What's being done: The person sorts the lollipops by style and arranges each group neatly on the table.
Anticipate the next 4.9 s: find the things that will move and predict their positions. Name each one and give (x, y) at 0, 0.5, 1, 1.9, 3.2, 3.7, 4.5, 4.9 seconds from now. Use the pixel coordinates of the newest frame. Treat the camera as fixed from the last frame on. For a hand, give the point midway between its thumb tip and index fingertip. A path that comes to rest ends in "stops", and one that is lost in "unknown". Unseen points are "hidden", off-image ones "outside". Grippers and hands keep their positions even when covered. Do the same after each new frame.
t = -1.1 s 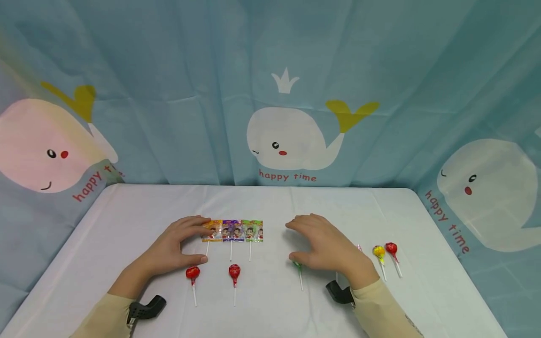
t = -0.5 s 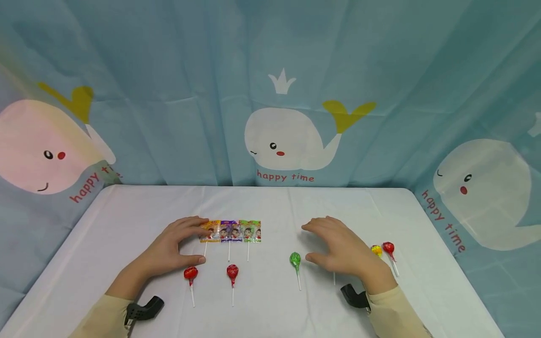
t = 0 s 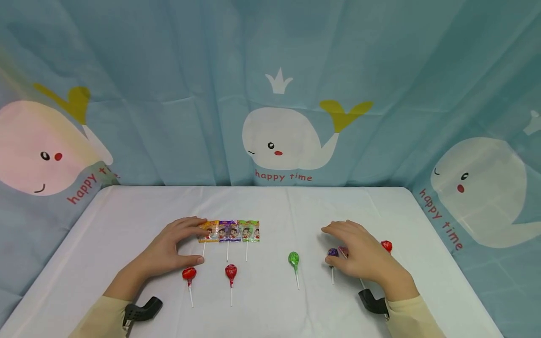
pink flat-wrapped lollipop: (345, 253) (345, 253) (352, 257) (350, 257) (351, 251) (346, 248) (335, 239) (331, 238)
right hand: (320, 247) (335, 252) (344, 257) (345, 259) (345, 252) (341, 249) (330, 241) (326, 239)

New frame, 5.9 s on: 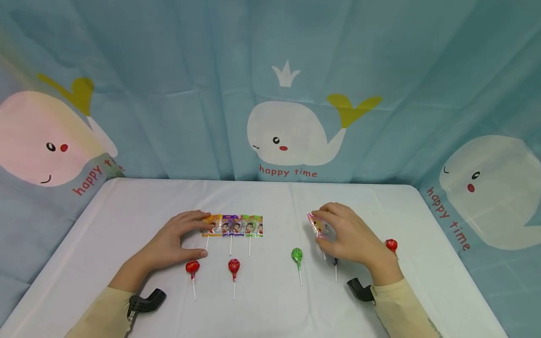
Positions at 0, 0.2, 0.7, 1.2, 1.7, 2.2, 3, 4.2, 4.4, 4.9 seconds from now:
pink flat-wrapped lollipop: (317, 228) (315, 226) (302, 223) (293, 224) (282, 222) (276, 222) (270, 224) (267, 228) stops
right hand: (311, 229) (309, 228) (295, 225) (287, 225) (275, 223) (268, 224) (262, 225) (260, 229) stops

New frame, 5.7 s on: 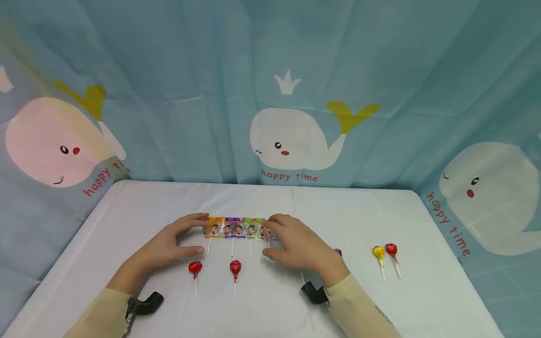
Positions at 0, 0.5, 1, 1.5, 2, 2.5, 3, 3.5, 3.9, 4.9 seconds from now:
red round lollipop: (235, 273) (235, 273) (235, 273) (235, 273) (235, 275) (235, 276) (231, 277) (220, 276) (214, 278) (212, 277)
left hand: (200, 241) (193, 261) (192, 283) stops
right hand: (257, 239) (245, 255) (231, 266) (224, 275) (223, 287) (223, 285) (219, 285) (209, 284) (203, 286) (198, 285)

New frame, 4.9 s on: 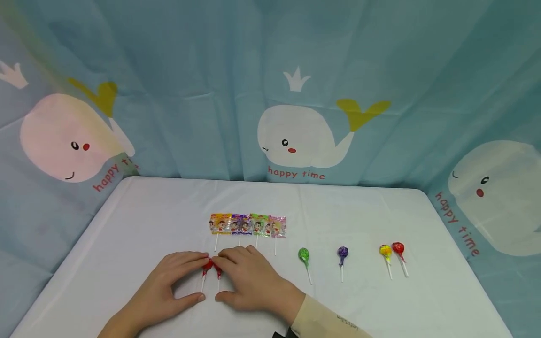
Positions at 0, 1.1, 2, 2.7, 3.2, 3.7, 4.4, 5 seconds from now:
right hand: (206, 281) (205, 290) (221, 282) (239, 276) (249, 271) (260, 271) (279, 270) (287, 271)

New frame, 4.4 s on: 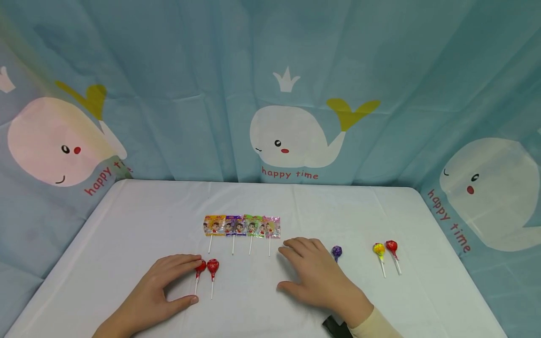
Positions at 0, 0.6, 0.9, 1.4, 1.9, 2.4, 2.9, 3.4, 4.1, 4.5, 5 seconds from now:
green round lollipop: (299, 261) (299, 261) (299, 261) (297, 261) (298, 263) (298, 262) (297, 261) (289, 260) (279, 257) (274, 258) (265, 257)
right hand: (272, 271) (281, 271) (283, 272) (288, 271) (286, 271) (288, 269) (286, 269) (279, 267) (270, 264) (265, 264) (256, 264)

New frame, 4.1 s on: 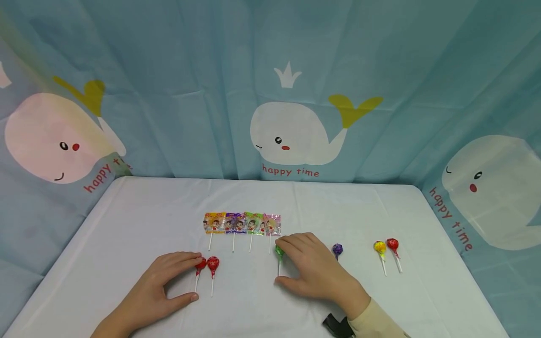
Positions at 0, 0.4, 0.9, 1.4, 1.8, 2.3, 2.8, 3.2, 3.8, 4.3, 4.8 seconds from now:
green round lollipop: (280, 256) (274, 256) (266, 255) (259, 256) (254, 255) (245, 256) (236, 258) (228, 265) (226, 268) stops
right hand: (270, 263) (266, 262) (257, 262) (249, 263) (243, 263) (234, 265) (225, 267) (216, 273) (214, 276) stops

